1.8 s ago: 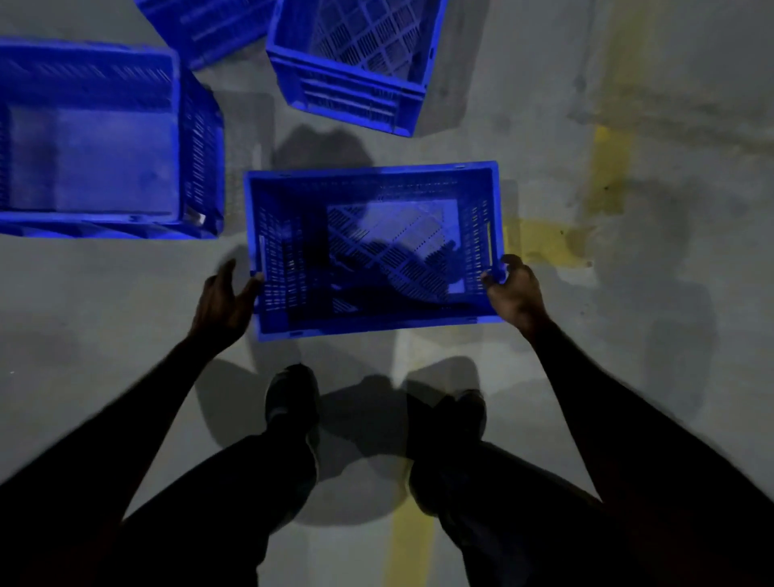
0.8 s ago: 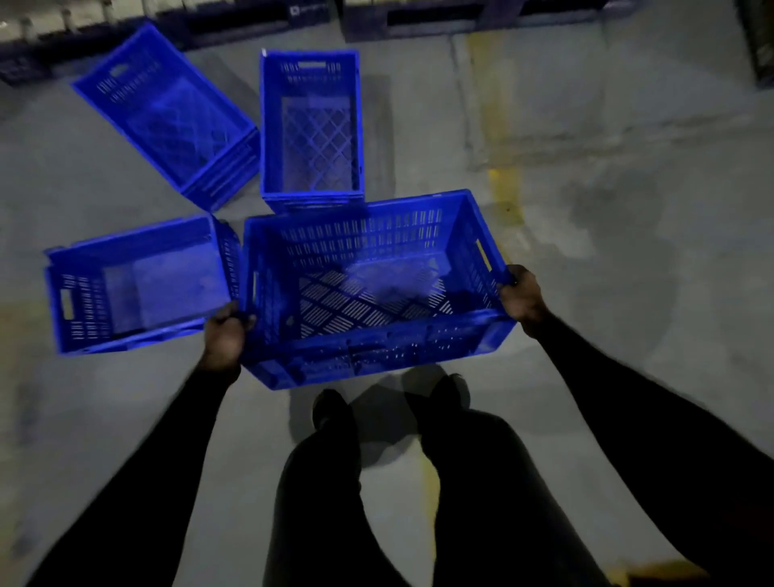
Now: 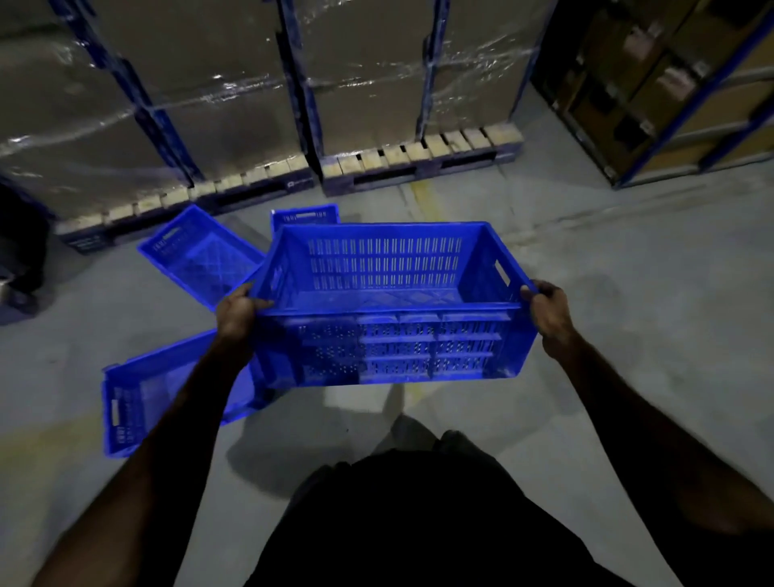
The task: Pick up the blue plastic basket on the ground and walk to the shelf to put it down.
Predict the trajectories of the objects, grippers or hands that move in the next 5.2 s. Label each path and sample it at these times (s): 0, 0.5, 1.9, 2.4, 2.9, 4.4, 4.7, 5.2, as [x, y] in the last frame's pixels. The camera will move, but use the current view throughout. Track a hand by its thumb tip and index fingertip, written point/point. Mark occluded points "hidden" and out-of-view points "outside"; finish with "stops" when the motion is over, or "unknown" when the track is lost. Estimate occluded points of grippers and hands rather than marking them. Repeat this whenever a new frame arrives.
blue lattice-bottom plastic basket: [393, 303] [438, 247] [554, 89] [607, 72] [620, 76] [581, 171] stops
left hand: [270, 308]/[271, 284] [334, 224]/[337, 203] [500, 55]/[505, 51] [558, 39]/[557, 42] [580, 48]/[587, 50] [545, 156]/[554, 150] stops
right hand: [526, 294]/[518, 294] [559, 266]/[551, 264] [630, 143]/[626, 148] [672, 123]/[667, 127] [668, 127]/[661, 143] [590, 203]/[597, 214] stops

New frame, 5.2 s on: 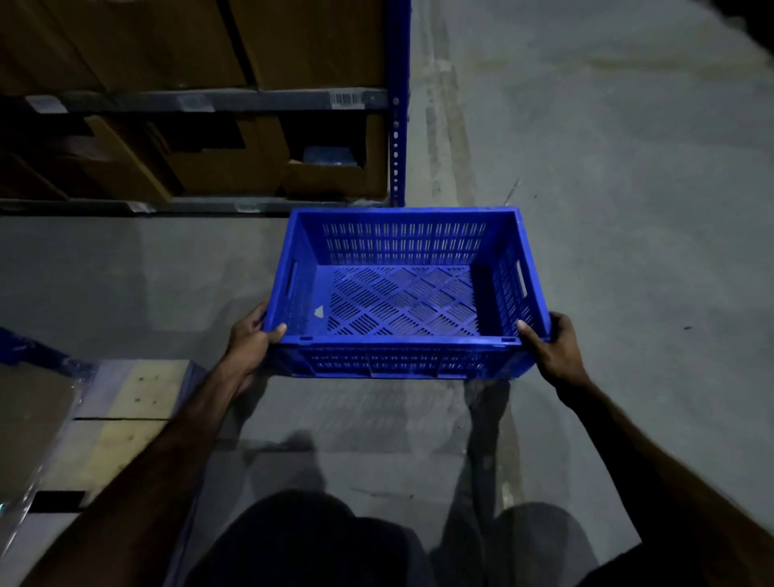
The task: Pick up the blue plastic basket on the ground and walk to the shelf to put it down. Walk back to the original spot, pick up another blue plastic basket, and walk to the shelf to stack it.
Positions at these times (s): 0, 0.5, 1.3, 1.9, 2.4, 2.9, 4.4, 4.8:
blue lattice-bottom plastic basket: [405, 294] [406, 293] outside stops
left hand: [286, 331]/[284, 302] [286, 334]/[282, 303] outside unknown
right hand: [517, 320]/[536, 321] [521, 312]/[534, 309] outside unknown

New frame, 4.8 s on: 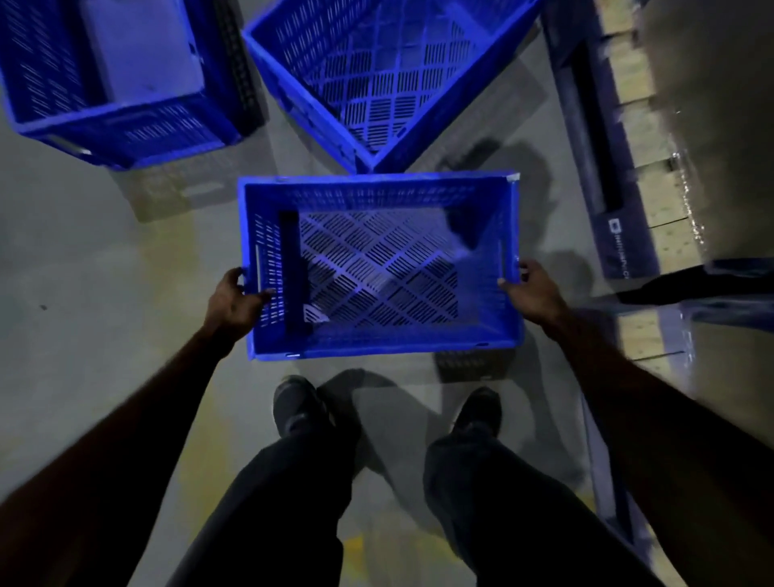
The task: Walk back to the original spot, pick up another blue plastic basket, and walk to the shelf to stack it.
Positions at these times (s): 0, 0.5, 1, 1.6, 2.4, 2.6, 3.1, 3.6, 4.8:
blue plastic basket with white sticker: [381, 266] [379, 274] [427, 291] hidden hidden hidden hidden hidden outside
right hand: [498, 279]/[514, 268] [518, 278]/[526, 264] outside unknown

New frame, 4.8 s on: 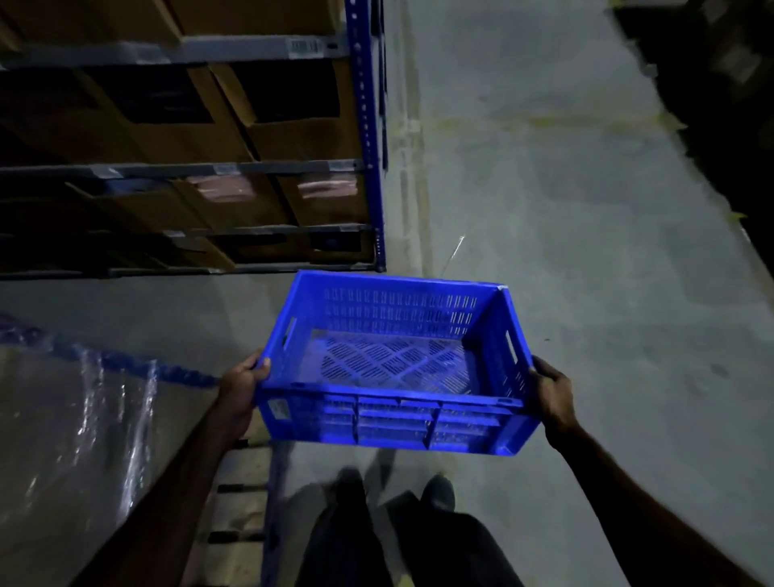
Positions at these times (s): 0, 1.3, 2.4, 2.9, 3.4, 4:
blue lattice-bottom plastic basket: [372, 283] [372, 283] [383, 377] stops
blue plastic basket with white sticker: [397, 363] [382, 341] [385, 317] stops
left hand: [274, 367]/[283, 356] [302, 342]/[309, 339] [315, 362]/[315, 359] [314, 363]/[316, 362] stops
right hand: [528, 377]/[513, 356] [458, 351]/[452, 345] [461, 354]/[458, 348] [457, 358]/[459, 353] [454, 364]/[455, 363] [454, 363]/[456, 360]

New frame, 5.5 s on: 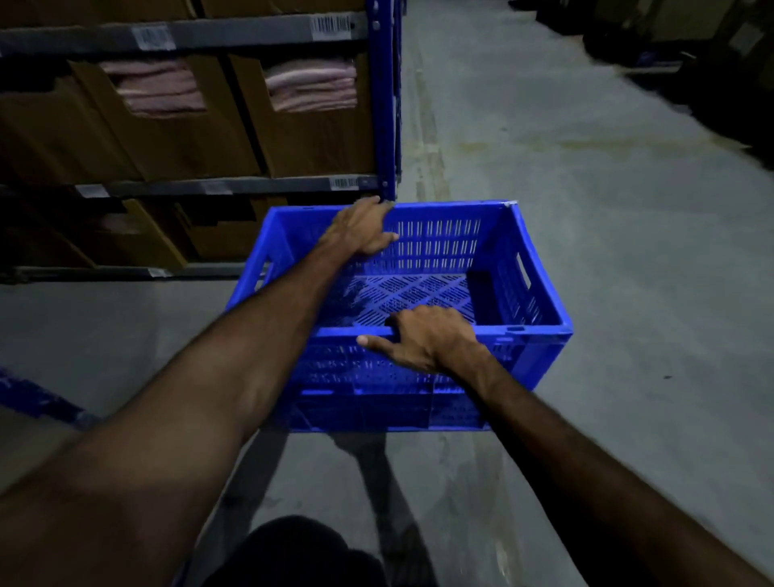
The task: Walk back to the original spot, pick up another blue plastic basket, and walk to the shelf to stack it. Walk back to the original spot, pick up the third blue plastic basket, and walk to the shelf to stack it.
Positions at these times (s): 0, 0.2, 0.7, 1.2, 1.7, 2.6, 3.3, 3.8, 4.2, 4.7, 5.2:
blue plastic basket with white sticker: [402, 297] [404, 289] [404, 277] [402, 285] [392, 295] [388, 299] [352, 46] stops
left hand: [397, 236]/[389, 200] [403, 233]/[391, 202] [395, 241]/[389, 198] [397, 241]/[385, 193] [294, 277]/[268, 235] [290, 289]/[259, 238] [297, 321]/[286, 282] unknown
right hand: [361, 335]/[408, 340] [358, 333]/[409, 340] [358, 332]/[399, 332] [358, 333]/[406, 336] [490, 277]/[518, 233] [494, 266]/[511, 251] [527, 295]/[554, 276] unknown

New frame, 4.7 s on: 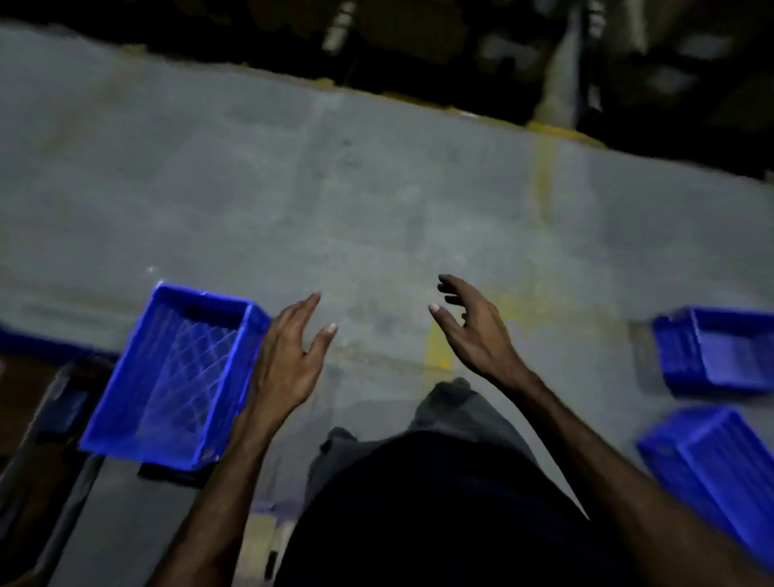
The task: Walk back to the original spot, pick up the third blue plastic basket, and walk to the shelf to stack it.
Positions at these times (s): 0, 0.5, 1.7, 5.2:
blue solid-bottom plastic basket: [720, 352] [720, 352] [720, 352] outside
left hand: [331, 326]/[316, 295] [572, 333]/[571, 301] outside outside
right hand: [433, 303]/[443, 274] [665, 400]/[676, 386] outside outside

